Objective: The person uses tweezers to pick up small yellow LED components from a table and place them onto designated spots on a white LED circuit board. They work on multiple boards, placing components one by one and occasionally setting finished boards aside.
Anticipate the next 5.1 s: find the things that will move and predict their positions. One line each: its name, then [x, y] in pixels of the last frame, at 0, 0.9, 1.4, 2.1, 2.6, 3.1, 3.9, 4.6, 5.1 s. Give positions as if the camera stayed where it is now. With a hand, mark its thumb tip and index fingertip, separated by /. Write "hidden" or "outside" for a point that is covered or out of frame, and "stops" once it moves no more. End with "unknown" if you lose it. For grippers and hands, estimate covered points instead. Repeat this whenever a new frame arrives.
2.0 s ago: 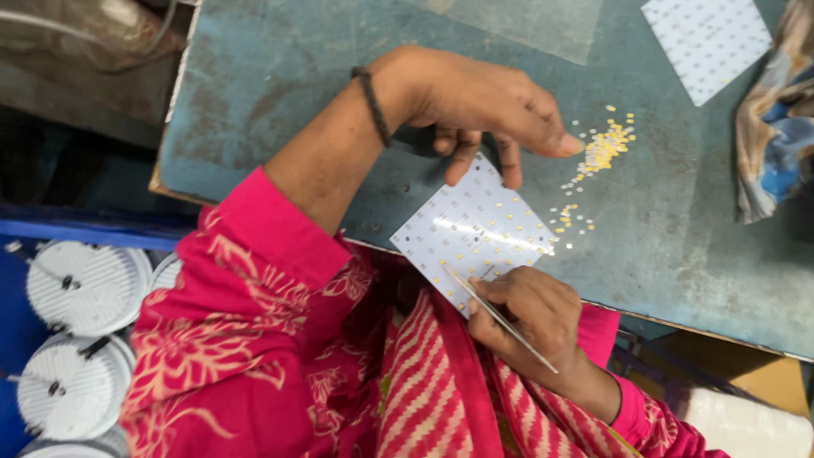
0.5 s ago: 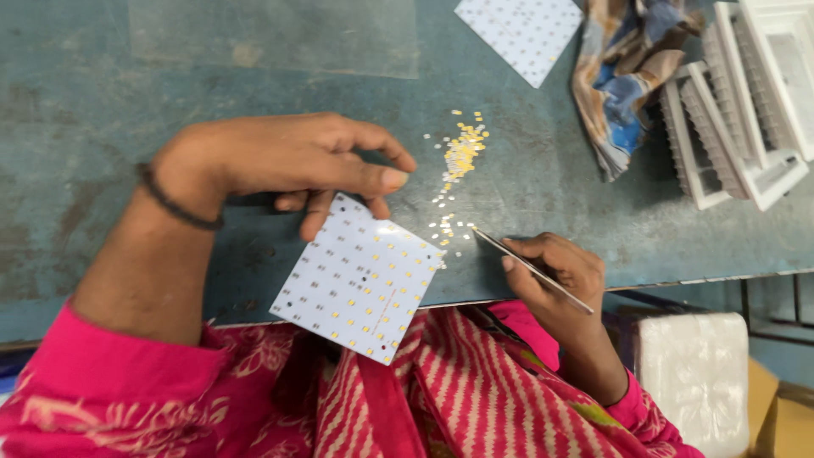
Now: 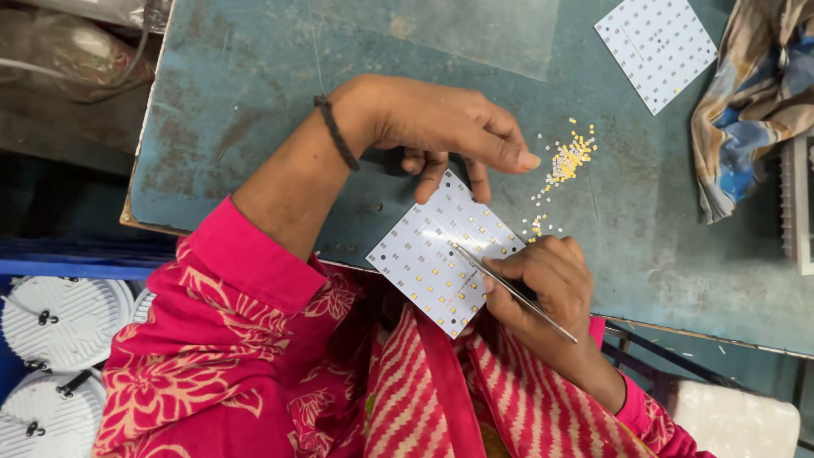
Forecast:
metal tweezers: [514, 291] [611, 264] [605, 263] [517, 274] [583, 257] [610, 231] [566, 251] [563, 251] [504, 303]
right hand: [485, 277]/[494, 268] [585, 252]/[590, 243] [574, 251]/[582, 240] [490, 258]/[498, 248] [555, 237]/[556, 226] [587, 209]/[597, 203] [539, 240]/[545, 227] [536, 242]/[541, 225] [471, 285]/[485, 281]

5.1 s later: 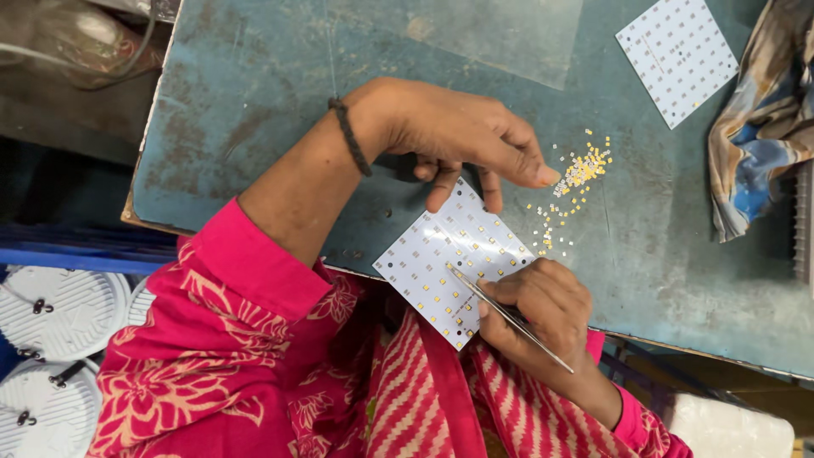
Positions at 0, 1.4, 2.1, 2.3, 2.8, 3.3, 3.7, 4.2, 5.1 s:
metal tweezers: [511, 318] [577, 259] [485, 320] [482, 320] [613, 276] [600, 267] [549, 311] [463, 337] [602, 270]
left hand: [548, 182]/[529, 181] [542, 178]/[529, 177] [548, 178]/[526, 176] [546, 177]/[528, 175] [534, 173]/[531, 173] [535, 171]/[528, 168] [537, 167]/[531, 166] [548, 175]/[532, 172] [531, 174]/[530, 174]
right hand: [478, 298]/[493, 295] [553, 243]/[565, 231] [454, 301]/[465, 288] [453, 300]/[462, 287] [587, 251]/[597, 247] [572, 248]/[583, 239] [516, 287]/[529, 283] [434, 310]/[444, 308] [578, 256]/[587, 244]

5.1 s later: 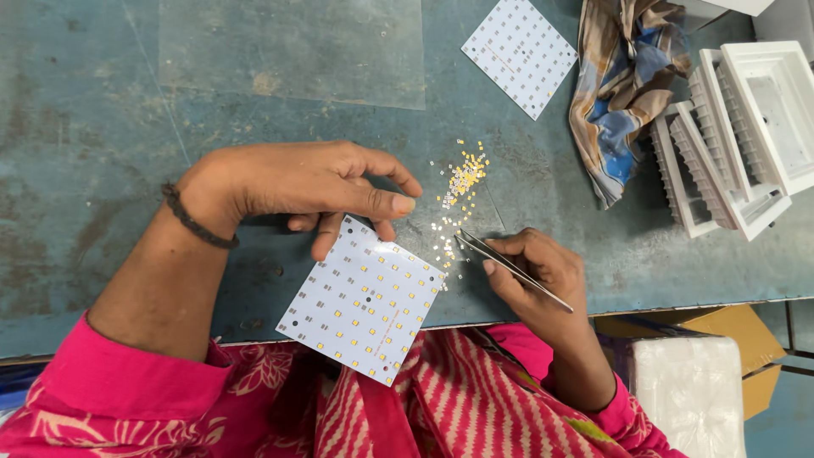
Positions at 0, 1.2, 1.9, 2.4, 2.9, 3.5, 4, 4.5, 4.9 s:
metal tweezers: [514, 271] [450, 330] [398, 359] [534, 281] [509, 281] [506, 280] [511, 282] [412, 322] [418, 335]
left hand: [408, 210]/[422, 199] [414, 201]/[421, 191] [422, 204]/[419, 192] [410, 201]/[424, 189] [415, 202]/[424, 189] stops
right hand: [490, 263]/[496, 249] [424, 316]/[429, 307] [368, 344]/[373, 336] [507, 265]/[510, 257] [484, 272]/[492, 259] [479, 272]/[487, 259] [480, 265]/[486, 256] [383, 311]/[393, 304] [385, 320]/[397, 315]

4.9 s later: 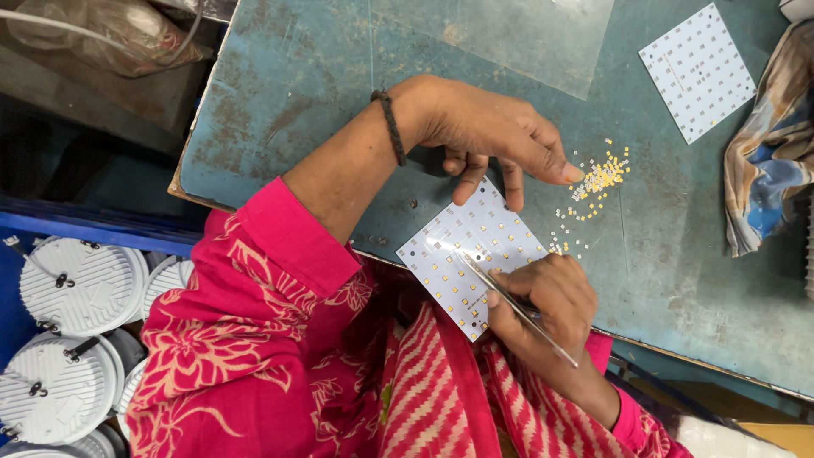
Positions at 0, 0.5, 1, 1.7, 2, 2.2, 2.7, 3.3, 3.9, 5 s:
metal tweezers: [518, 309] [490, 322] [544, 314] [619, 294] [619, 294] [618, 293] [621, 296] [543, 286] [521, 285] [566, 282]
left hand: [572, 179]/[550, 179] [574, 181]/[549, 181] [552, 174]/[547, 177] [555, 173]/[549, 175] [556, 174]/[544, 174] [556, 174]/[552, 176] [557, 175]/[550, 178] [570, 170]/[556, 175] [566, 171]/[551, 173] [563, 174]/[550, 177]
right hand: [488, 287]/[502, 285] [464, 302]/[474, 295] [513, 290]/[521, 281] [591, 275]/[603, 268] [589, 275]/[604, 268] [588, 275]/[603, 268] [594, 278]/[602, 266] [514, 270]/[526, 263] [493, 269]/[504, 260] [539, 261]/[549, 254]

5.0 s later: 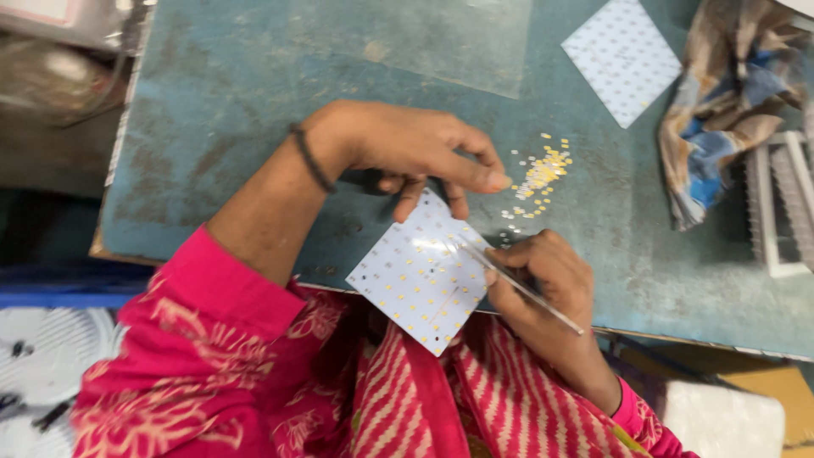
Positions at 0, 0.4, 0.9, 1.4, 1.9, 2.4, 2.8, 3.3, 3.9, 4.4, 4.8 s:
white square LED circuit board with yellow chips: [425, 271] [430, 271] [432, 272] [430, 270] [426, 271] [423, 271] [430, 267] [430, 268] [427, 269] [427, 301] [427, 301]
metal tweezers: [523, 288] [597, 298] [585, 294] [584, 293] [507, 269] [502, 267] [561, 235] [531, 254] [523, 257] [566, 250] [621, 243]
left hand: [498, 187]/[495, 185] [491, 188]/[497, 186] [494, 189]/[498, 183] [488, 184]/[493, 179] [501, 169]/[501, 171] [496, 171]/[494, 173] [495, 168]/[490, 169] [498, 171]/[494, 168] [503, 173]/[496, 172] [333, 147]/[380, 171] [402, 362]/[416, 350]
right hand: [494, 269]/[503, 262] [568, 282]/[572, 273] [554, 284]/[565, 272] [557, 283]/[566, 274] [478, 257]/[488, 249] [475, 255]/[483, 245] [540, 216]/[550, 208] [502, 244]/[510, 230] [493, 248]/[501, 233] [544, 228]/[550, 227] [601, 219]/[603, 204]

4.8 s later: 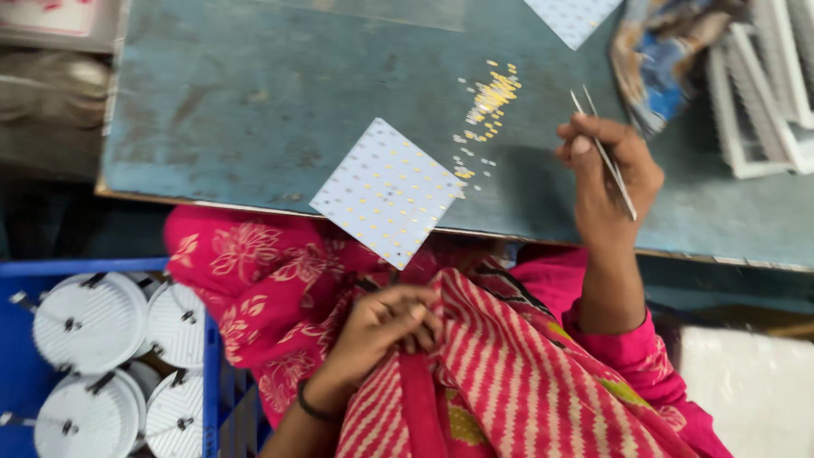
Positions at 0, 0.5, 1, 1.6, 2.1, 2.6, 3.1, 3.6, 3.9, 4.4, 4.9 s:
white square LED circuit board with yellow chips: [388, 193] [365, 175] [308, 122] [296, 107] [208, 162] [256, 141] [383, 107] [430, 117] [427, 133] [443, 151] [445, 152]
metal tweezers: [605, 154] [655, 170] [624, 168] [486, 253] [431, 158] [490, 56] [555, 72] [610, 11] [685, 74] [651, 65] [616, 55]
pile of small yellow LED chips: [495, 95] [495, 95] [495, 95] [467, 94] [513, 54] [562, 68] [583, 73] [608, 68] [608, 68] [608, 68] [598, 56]
left hand: [417, 303]/[430, 294] [375, 267]/[368, 223] [261, 168]/[233, 123] [201, 112]/[225, 91] [112, 173]/[128, 143] [160, 102]/[184, 81] [389, 17]/[407, 34] outside/[454, 57] [475, 12]/[464, 64] [494, 25]/[464, 82] [509, 43]/[449, 96]
right hand: [582, 134]/[583, 121] [628, 152]/[632, 137] [597, 154]/[599, 135] [474, 285]/[453, 237] [404, 202]/[398, 140] [441, 95]/[468, 39] [560, 69]/[534, 57] [615, 2]/[571, 24] [699, 63]/[645, 73] [682, 84]/[643, 76] [645, 70]/[602, 73]

